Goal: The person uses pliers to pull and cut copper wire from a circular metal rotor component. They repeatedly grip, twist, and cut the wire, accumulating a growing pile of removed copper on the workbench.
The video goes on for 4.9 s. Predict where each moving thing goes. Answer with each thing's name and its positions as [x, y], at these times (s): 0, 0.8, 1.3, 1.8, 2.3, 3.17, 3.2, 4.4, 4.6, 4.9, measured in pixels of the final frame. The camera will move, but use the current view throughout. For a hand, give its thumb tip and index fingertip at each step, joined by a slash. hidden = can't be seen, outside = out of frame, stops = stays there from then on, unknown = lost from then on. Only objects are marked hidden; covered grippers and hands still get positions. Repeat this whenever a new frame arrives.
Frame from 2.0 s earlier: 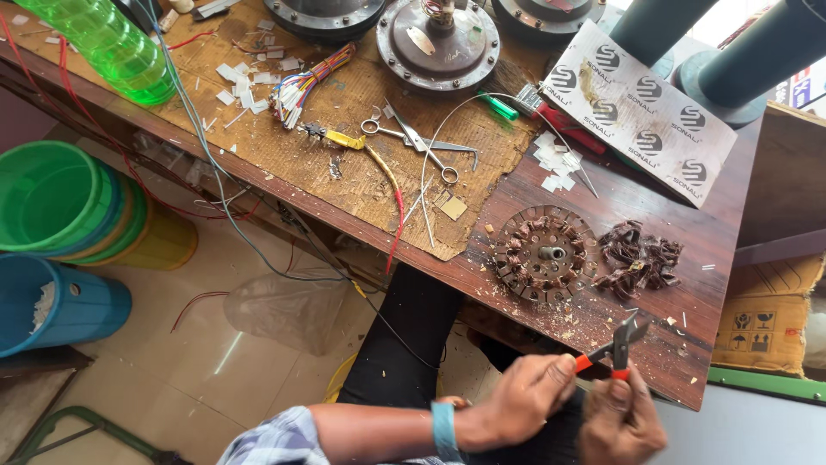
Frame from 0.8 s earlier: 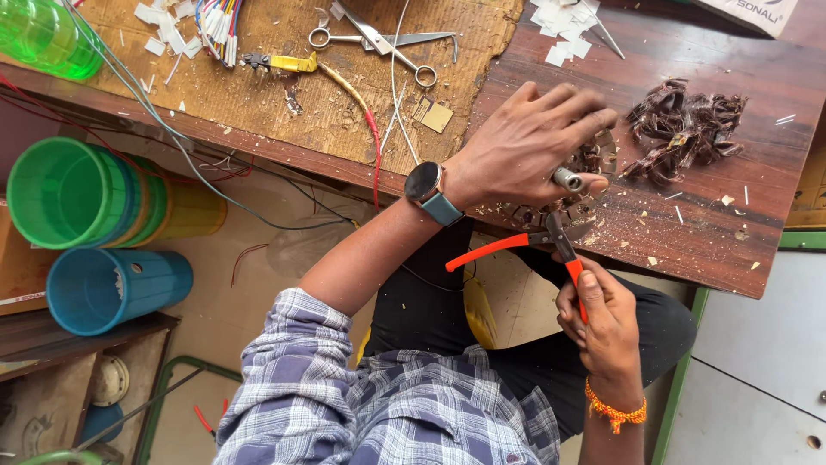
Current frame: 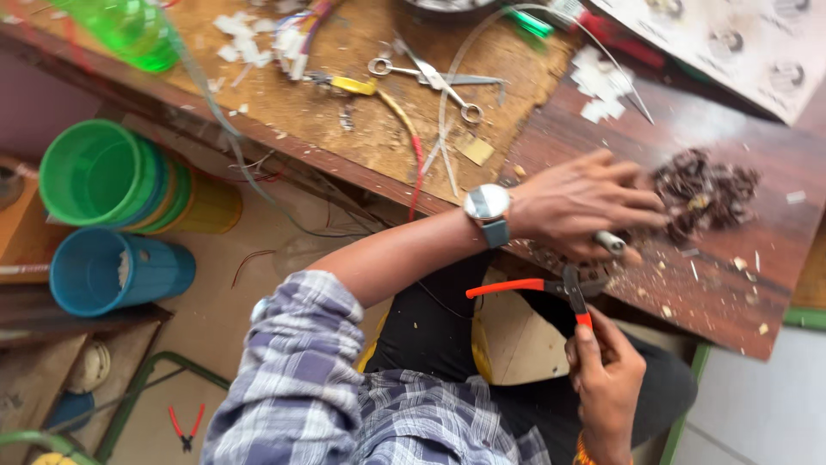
circular metal rotor with copper windings: [596, 239] [583, 228] [585, 234] [594, 231] [607, 248] [605, 249] [605, 249] [619, 261] [609, 267] [614, 261]
red-handled wire cutters: [564, 292] [560, 295] [559, 296] [559, 290] [575, 317] [561, 328] [561, 329] [562, 336] stops
left hand: [635, 265]/[665, 219] [593, 279]/[665, 244] [601, 280]/[661, 259] [632, 270]/[674, 208] [613, 284]/[623, 221] [488, 385]/[498, 357] [488, 384]/[498, 356] [673, 290]/[676, 229] stops
right hand: [581, 325]/[581, 302] [592, 330]/[578, 314] [594, 324]/[581, 311] [586, 337]/[579, 306] [610, 361]/[599, 330] [578, 352]/[556, 331] [574, 352]/[542, 331] [538, 361]/[521, 361] [550, 354]/[519, 331] [569, 345]/[519, 331]

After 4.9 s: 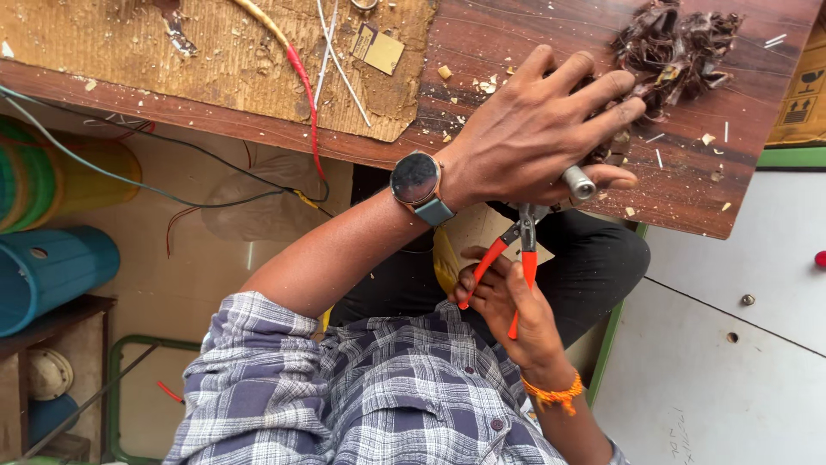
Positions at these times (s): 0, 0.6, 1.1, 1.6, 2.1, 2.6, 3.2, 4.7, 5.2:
circular metal rotor with copper windings: [564, 149] [556, 139] [559, 141] [569, 120] [546, 131] [592, 112] [536, 125] [555, 130] [555, 130]
red-handled wire cutters: [516, 248] [531, 243] [657, 287] [779, 19] [741, 63] stops
teal-handled long-nose pliers: hidden hidden hidden hidden hidden hidden hidden outside [579, 4]
left hand: [631, 181]/[639, 92] [619, 177]/[639, 103] [617, 142]/[630, 68] [540, 142]/[568, 49] [559, 97]/[537, 90] [514, 54]/[543, 41] [199, 94]/[202, 78] unknown
right hand: [522, 258]/[466, 249] [507, 274]/[492, 277] [619, 291]/[655, 244] [780, 30]/outside [629, 222]/[623, 190] [621, 204]/[698, 57] [510, 193]/[567, 67] outside outside

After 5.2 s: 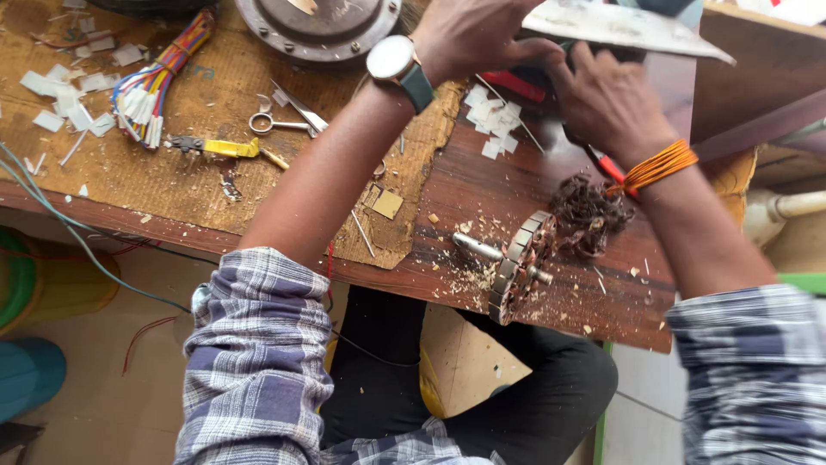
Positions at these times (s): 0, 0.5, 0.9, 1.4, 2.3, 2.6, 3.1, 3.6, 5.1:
circular metal rotor with copper windings: [520, 266] [520, 266] [512, 294] [499, 294] [497, 307] [499, 309] [500, 313] [502, 308] [491, 305]
teal-handled long-nose pliers: [527, 189] [515, 296] [507, 376] [507, 378] [487, 378] [484, 394] [511, 389] [498, 377] [492, 364]
left hand: [544, 46]/[530, 1] [471, 276]/[522, 191] [477, 375]/[518, 262] [493, 359]/[500, 265] [479, 367]/[503, 280] [484, 374]/[510, 282] [484, 377]/[514, 287] [490, 369]/[508, 286] [475, 363]/[496, 276]

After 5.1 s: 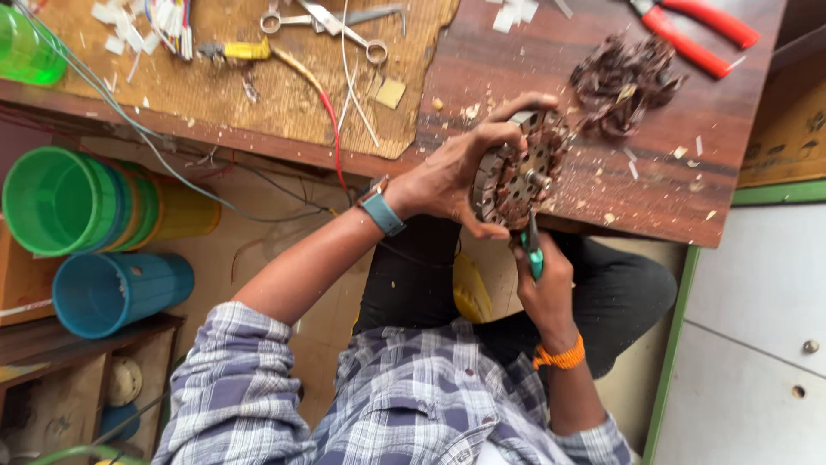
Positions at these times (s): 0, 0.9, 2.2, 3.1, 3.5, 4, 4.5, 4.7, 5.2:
circular metal rotor with copper windings: [520, 171] [522, 166] [523, 158] [521, 138] [523, 139] [522, 155] [507, 153] [511, 157] [525, 158]
teal-handled long-nose pliers: [532, 245] [535, 248] [645, 257] [557, 250] [539, 237] [526, 241] [496, 262] [495, 259] [533, 257]
left hand: [506, 237]/[524, 134] [509, 241]/[521, 136] [517, 243]/[536, 120] [519, 180]/[509, 74] [517, 179]/[515, 92] [510, 186]/[516, 104] [494, 170]/[515, 105] [492, 165]/[519, 103] [513, 190]/[523, 113]
right hand: [517, 249]/[522, 231] [514, 263]/[513, 265] [623, 265]/[632, 256] [577, 269]/[574, 239] [546, 255]/[543, 225] [533, 255]/[535, 230] [506, 290]/[492, 291] [508, 290]/[497, 292] [513, 262]/[506, 250]

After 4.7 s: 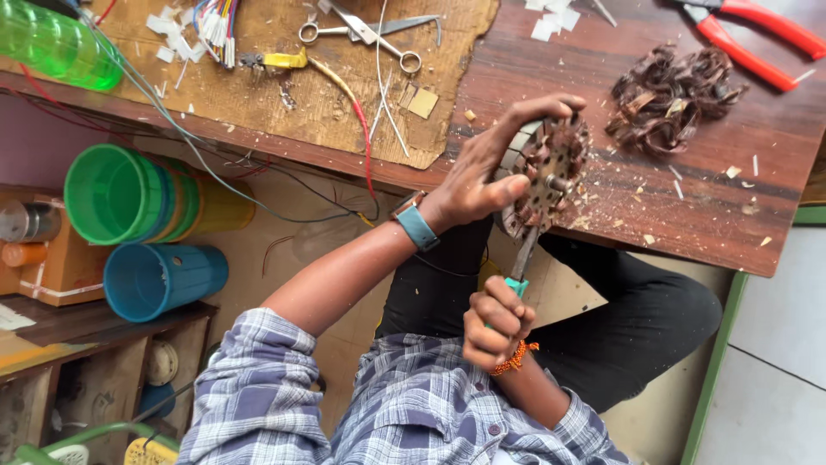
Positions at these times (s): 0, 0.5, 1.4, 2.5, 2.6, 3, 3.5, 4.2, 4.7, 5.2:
circular metal rotor with copper windings: [542, 174] [557, 175] [554, 176] [551, 176] [545, 184] [549, 177] [560, 163] [566, 169] [563, 182] [567, 186]
teal-handled long-nose pliers: [518, 276] [558, 274] [569, 284] [579, 292] [567, 294] [572, 298] [730, 182] [590, 281] [575, 267] [575, 279]
left hand: [521, 183]/[554, 117] [543, 209]/[558, 127] [558, 208]/[567, 116] [563, 261]/[558, 147] [561, 267]/[559, 146] [553, 278]/[557, 149] [557, 257]/[576, 126] [548, 259]/[572, 119] [546, 255]/[567, 142] [544, 261]/[582, 138]
right hand: [530, 310]/[518, 312] [536, 278]/[529, 265] [547, 289]/[546, 293] [552, 293]/[551, 299] [543, 291]/[541, 293] [568, 304]/[555, 304] [698, 200]/[732, 206] [604, 301]/[603, 272] [584, 280]/[591, 255] [558, 295]/[552, 273]

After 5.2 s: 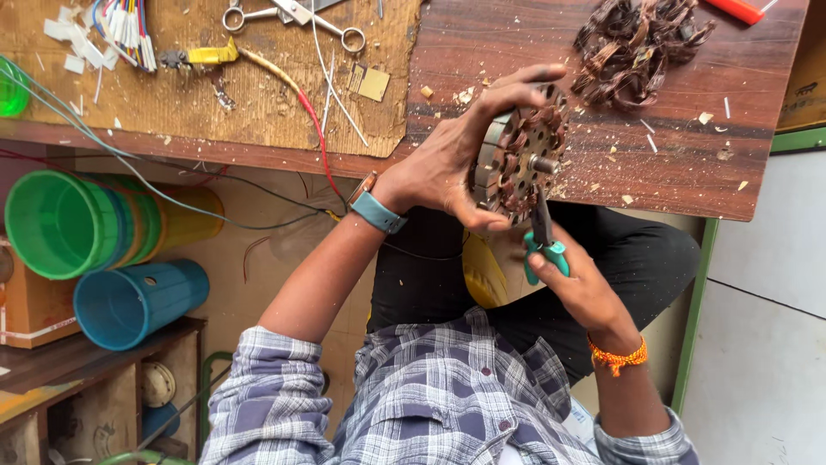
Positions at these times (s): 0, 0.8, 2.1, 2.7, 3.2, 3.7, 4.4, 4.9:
circular metal rotor with copper windings: [521, 152] [527, 159] [521, 171] [522, 141] [519, 141] [527, 121] [518, 147] [518, 145]
teal-handled long-nose pliers: [543, 242] [547, 248] [542, 247] [730, 138] [679, 125] [553, 235] [526, 245] [532, 229]
left hand: [509, 230]/[530, 101] [510, 237]/[539, 115] [496, 249]/[527, 129] [495, 216]/[517, 69] [520, 188]/[526, 74] [501, 161]/[513, 52] [501, 219]/[521, 92] [498, 223]/[519, 99]
right hand: [529, 259]/[521, 238] [536, 279]/[513, 270] [524, 259]/[529, 261] [711, 163]/[738, 159] [713, 113]/[735, 89] [568, 259]/[562, 231] [551, 252]/[544, 228] [545, 242]/[543, 220]

